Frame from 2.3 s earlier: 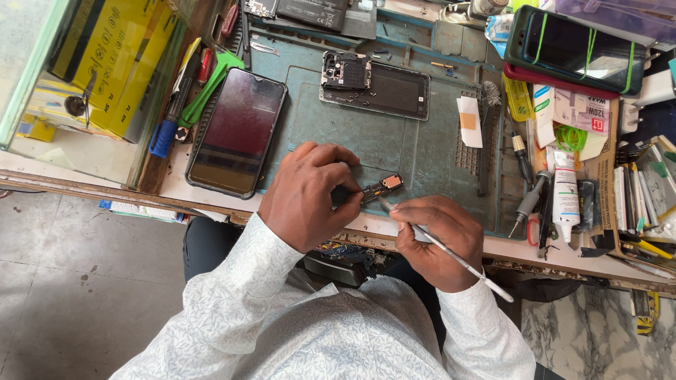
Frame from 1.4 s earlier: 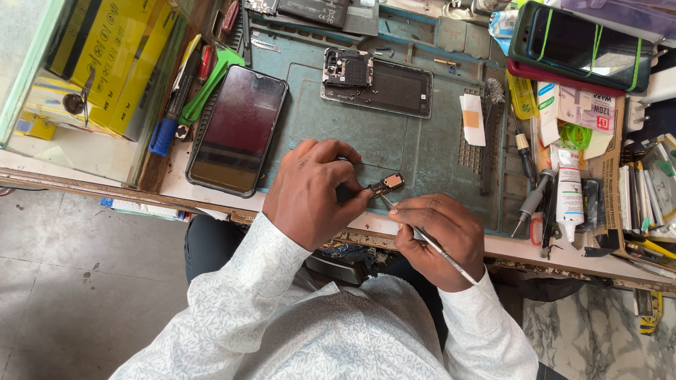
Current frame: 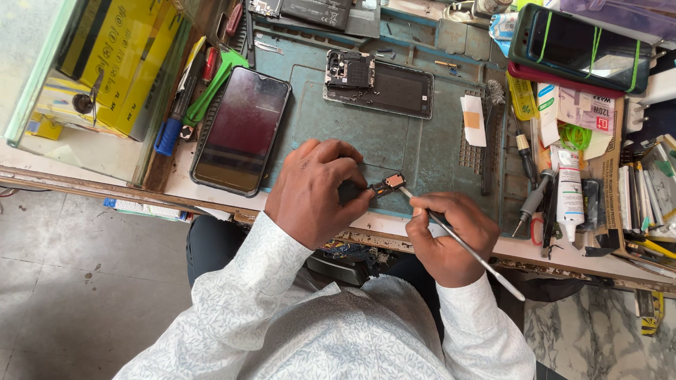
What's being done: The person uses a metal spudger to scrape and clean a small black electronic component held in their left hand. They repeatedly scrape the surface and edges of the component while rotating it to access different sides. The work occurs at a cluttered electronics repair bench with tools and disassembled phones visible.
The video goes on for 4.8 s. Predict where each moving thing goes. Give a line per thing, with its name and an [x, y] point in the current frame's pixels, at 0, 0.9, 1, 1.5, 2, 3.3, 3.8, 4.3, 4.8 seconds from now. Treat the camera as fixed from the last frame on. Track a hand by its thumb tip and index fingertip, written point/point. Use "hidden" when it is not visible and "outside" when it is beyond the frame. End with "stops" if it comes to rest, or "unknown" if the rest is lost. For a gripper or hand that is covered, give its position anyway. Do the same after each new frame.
metal spudger: [463, 244] [429, 232] [430, 231] [501, 226] [492, 220] [481, 222] [485, 228] [459, 236] [455, 233]
left hand: [365, 195]/[354, 191] [368, 199]/[367, 182] [367, 198]/[366, 184] [370, 196]/[370, 185] [370, 196]/[371, 183] [370, 199]/[373, 189] [369, 190]/[365, 185] [370, 194]/[367, 173] [365, 197]/[361, 177]
right hand: [419, 206]/[421, 199] [402, 193]/[410, 190] [400, 196]/[409, 191] [441, 200]/[437, 192] [421, 198]/[423, 194] [415, 199]/[416, 195] [422, 199]/[424, 186] [414, 206]/[416, 196] [406, 205]/[409, 196]

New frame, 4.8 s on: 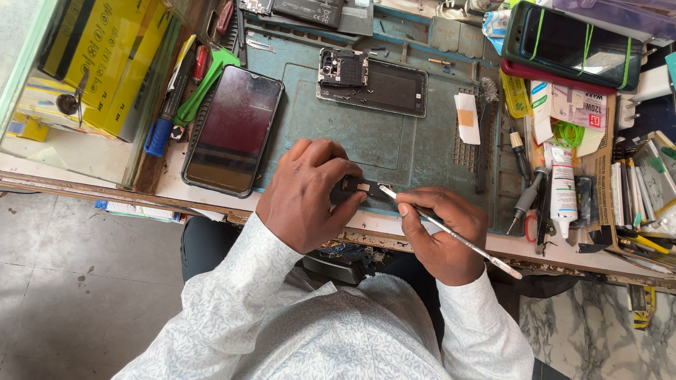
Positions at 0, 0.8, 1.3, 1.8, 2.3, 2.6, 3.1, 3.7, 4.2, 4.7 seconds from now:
metal spudger: [450, 232] [444, 232] [434, 231] [439, 232] [465, 232] [450, 232] [420, 235] [436, 231] [414, 238] [407, 234]
left hand: [359, 197]/[354, 177] [359, 193]/[354, 179] [359, 194]/[355, 180] [358, 197]/[355, 179] [345, 175]/[343, 170] [344, 167]/[336, 174] [347, 169]/[342, 179] [331, 166]/[336, 164] [310, 165]/[334, 145] [308, 166]/[332, 145]
right hand: [401, 204]/[403, 196] [397, 203]/[400, 194] [393, 204]/[396, 192] [394, 204]/[397, 193] [416, 205]/[417, 197] [402, 205]/[405, 198] [383, 213]/[387, 201] [398, 204]/[406, 193] [381, 221]/[384, 205] [383, 222]/[383, 207]

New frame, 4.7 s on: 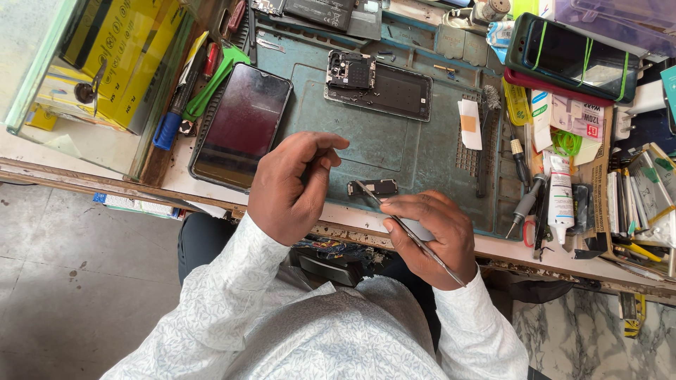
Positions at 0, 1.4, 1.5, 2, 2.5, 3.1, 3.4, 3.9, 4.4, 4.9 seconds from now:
metal spudger: [411, 234] [413, 241] [421, 246] [422, 248] [422, 250] [420, 252] [418, 251] [425, 247] stops
left hand: [315, 163]/[340, 143] [344, 184]/[349, 177] [342, 182]/[353, 175] [345, 185]/[369, 174] [355, 195]/[364, 177] [356, 195]/[359, 180] [351, 192]/[356, 182] [349, 188]/[359, 182] [356, 193]/[359, 182] [356, 193]/[359, 182]
right hand: [387, 222]/[387, 207] [387, 216]/[387, 201] [391, 224]/[391, 210] [388, 229]/[386, 220] [385, 229]/[384, 220] [380, 229]/[381, 222] [380, 229]/[383, 222] stops

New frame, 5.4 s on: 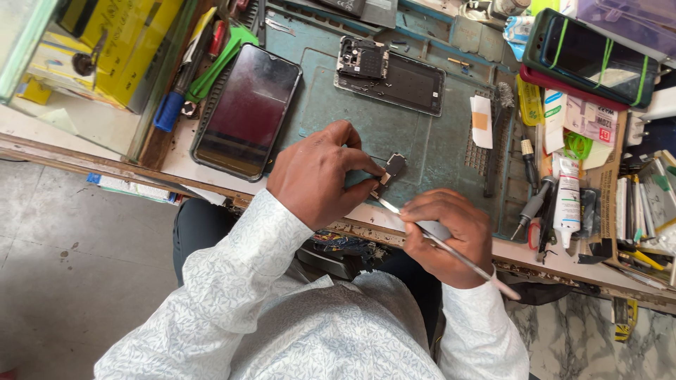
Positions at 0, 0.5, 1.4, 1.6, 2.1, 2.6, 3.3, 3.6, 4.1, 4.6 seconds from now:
metal spudger: [447, 248] [444, 247] [453, 226] [435, 225] [428, 231] stops
left hand: [372, 186]/[376, 174] [370, 187]/[377, 175] [391, 208]/[380, 165] [391, 206]/[380, 165] [381, 186]/[374, 158] [389, 200]/[376, 159] [384, 189]/[376, 166] [377, 182]/[376, 164] stops
right hand: [405, 222]/[408, 217] [402, 221]/[405, 216] [423, 196]/[430, 182] [412, 197]/[422, 180] [410, 207]/[415, 186] [412, 208]/[417, 193] stops

